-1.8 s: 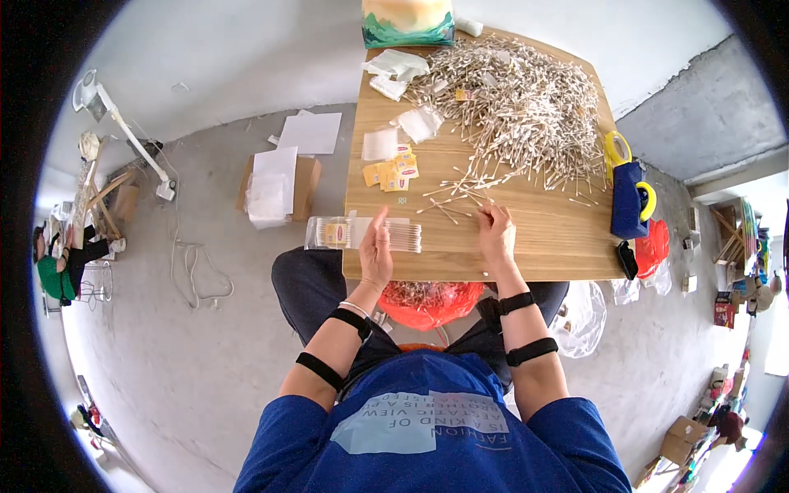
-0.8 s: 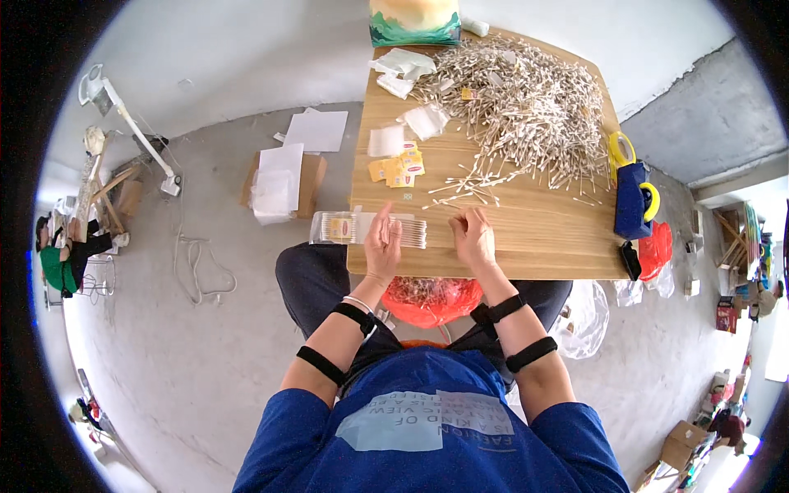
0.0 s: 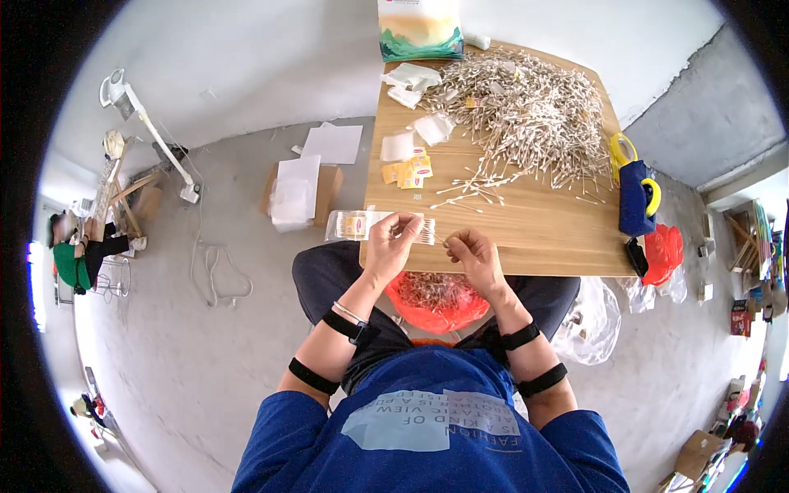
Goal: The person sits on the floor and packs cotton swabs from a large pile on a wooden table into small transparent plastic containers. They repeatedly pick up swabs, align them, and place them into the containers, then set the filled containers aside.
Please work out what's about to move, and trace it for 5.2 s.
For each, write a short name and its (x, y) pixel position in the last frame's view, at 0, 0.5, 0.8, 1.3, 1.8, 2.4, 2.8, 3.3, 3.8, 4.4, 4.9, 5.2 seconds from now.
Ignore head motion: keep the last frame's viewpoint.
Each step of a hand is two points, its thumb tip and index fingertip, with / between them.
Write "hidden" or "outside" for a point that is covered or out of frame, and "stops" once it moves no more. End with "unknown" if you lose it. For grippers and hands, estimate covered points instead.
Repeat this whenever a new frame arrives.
left hand: (419, 221)/(420, 221) (412, 244)/(410, 235) (409, 235)/(408, 217) (416, 235)/(411, 219) stops
right hand: (451, 238)/(447, 240) (450, 269)/(452, 266) (470, 231)/(471, 224) (467, 219)/(470, 214) (468, 221)/(470, 213) (447, 205)/(447, 198) (441, 218)/(438, 210) (460, 224)/(449, 207) (470, 217)/(466, 199) (478, 271)/(479, 244) (502, 256)/(501, 237) (460, 286)/(453, 268)

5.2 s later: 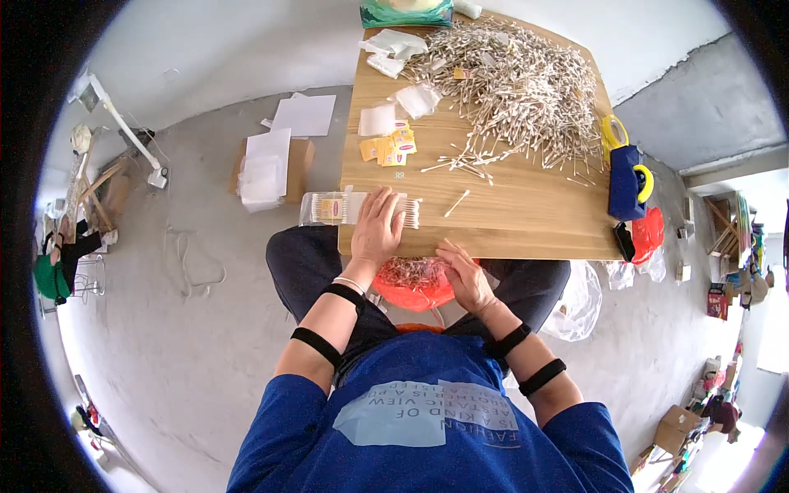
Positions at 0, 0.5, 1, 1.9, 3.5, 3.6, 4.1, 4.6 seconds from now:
aligned bundle of cotton swabs: (406, 212) (402, 213) (390, 213) (394, 210) (382, 208) stops
left hand: (400, 214)/(394, 194) (394, 210)/(388, 189) (367, 202)/(372, 183) (363, 194)/(375, 178) (393, 245)/(386, 222) stops
right hand: (446, 269)/(438, 250) (447, 209)/(447, 190) (413, 193)/(414, 175) (404, 211)/(414, 180) (392, 233)/(402, 192) (394, 233)/(402, 192) unknown

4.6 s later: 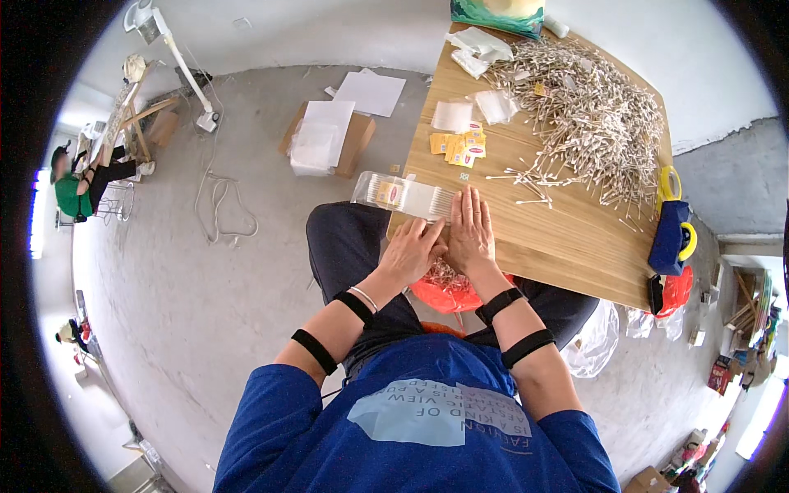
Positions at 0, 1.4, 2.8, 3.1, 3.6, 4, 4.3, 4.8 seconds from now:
left hand: (444, 248)/(440, 217) (450, 240)/(444, 208) (442, 220)/(445, 189) (440, 221)/(444, 193) (432, 200)/(431, 176) (431, 194)/(436, 174) (417, 187)/(428, 173) (421, 188)/(432, 177)
right hand: (444, 233)/(460, 193) (445, 229)/(460, 193) (433, 230)/(457, 192) (434, 232)/(457, 195) (429, 232)/(458, 197) (426, 232)/(454, 200) stops

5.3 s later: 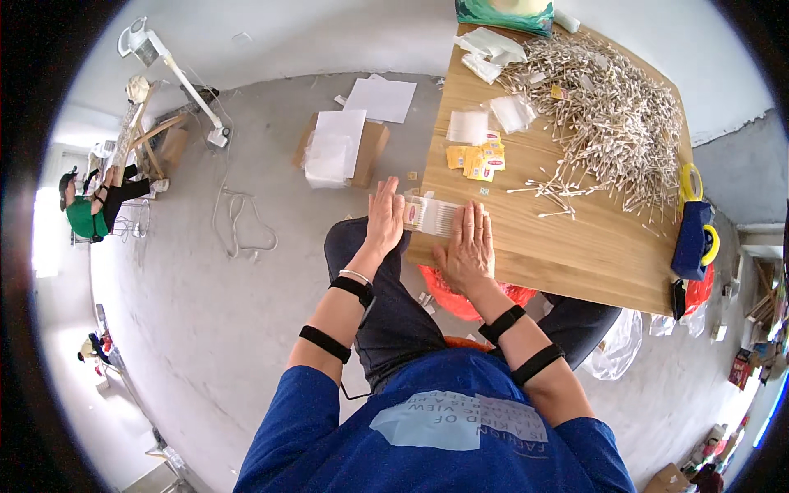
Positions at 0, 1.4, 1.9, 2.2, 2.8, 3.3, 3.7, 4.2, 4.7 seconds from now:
aligned bundle of cotton swabs: (441, 219) (423, 215) (411, 213) (410, 213) hidden hidden hidden hidden hidden
small bunch of cotton swabs: (552, 194) (552, 194) (552, 194) (552, 194) (549, 189) (502, 212) (510, 217) (495, 223) (492, 222)
left hand: (400, 197)/(394, 178) (383, 189)/(406, 179) (386, 193)/(407, 179) (388, 191)/(407, 180) (476, 239)/(480, 214) (477, 241)/(481, 207) (483, 239)/(487, 205) (479, 239)/(482, 207) (474, 232)/(475, 212)
right hand: (435, 246)/(464, 208) (439, 204)/(460, 177) (422, 203)/(443, 176) (415, 204)/(437, 176) (535, 205)/(549, 181) (496, 238)/(505, 210) (536, 221)/(542, 200) (503, 225)/(501, 214) (508, 226)/(509, 219)

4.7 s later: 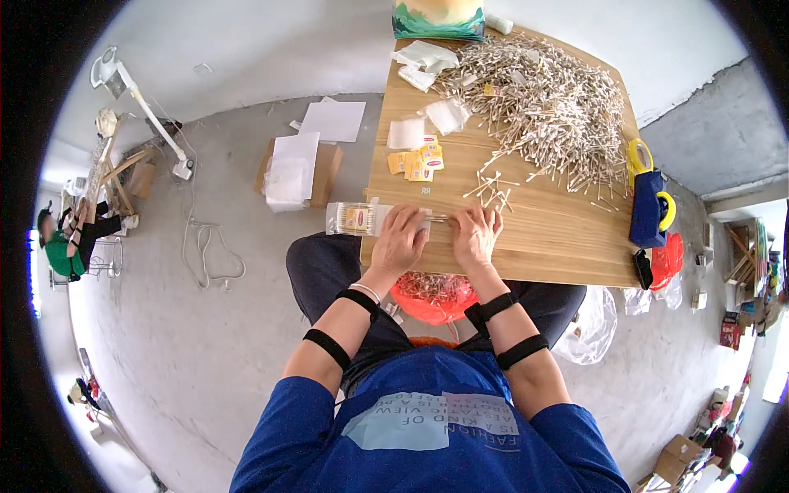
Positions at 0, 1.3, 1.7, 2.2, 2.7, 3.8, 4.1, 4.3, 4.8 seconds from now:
small bunch of cotton swabs: (436, 218) (435, 224) (437, 231) (442, 231) (438, 231) stops
left hand: (423, 232)/(422, 213) (425, 231)/(426, 222) (429, 237)/(430, 232) (430, 237)/(431, 232) (429, 238)/(431, 230) (429, 236)/(428, 231) (431, 239)/(429, 234) (431, 241)/(429, 233) (432, 241)/(431, 213)
right hand: (456, 222)/(456, 216) (480, 216)/(485, 212) (460, 217)/(462, 210) (461, 239)/(465, 234) (455, 234)/(457, 229) (450, 289)/(464, 282) (467, 233)/(468, 228) (460, 225)/(460, 218) (470, 224)/(469, 213)

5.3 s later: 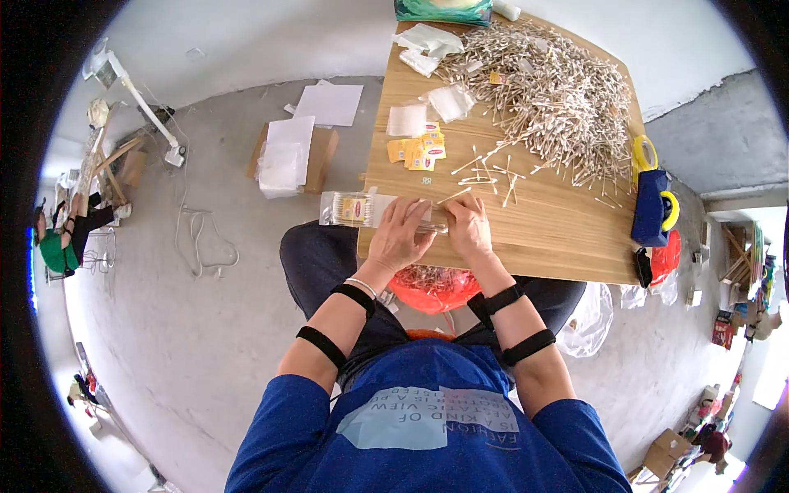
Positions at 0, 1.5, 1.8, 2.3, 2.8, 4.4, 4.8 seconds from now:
small bunch of cotton swabs: (434, 226) (411, 216) stops
left hand: (429, 233)/(428, 203) (395, 203)/(396, 184) stops
right hand: (447, 216)/(442, 206) (408, 252)/(423, 210) (413, 243)/(422, 201) (423, 233)/(430, 199) (433, 207)/(436, 196) (409, 240)/(430, 195) (416, 232)/(423, 189)

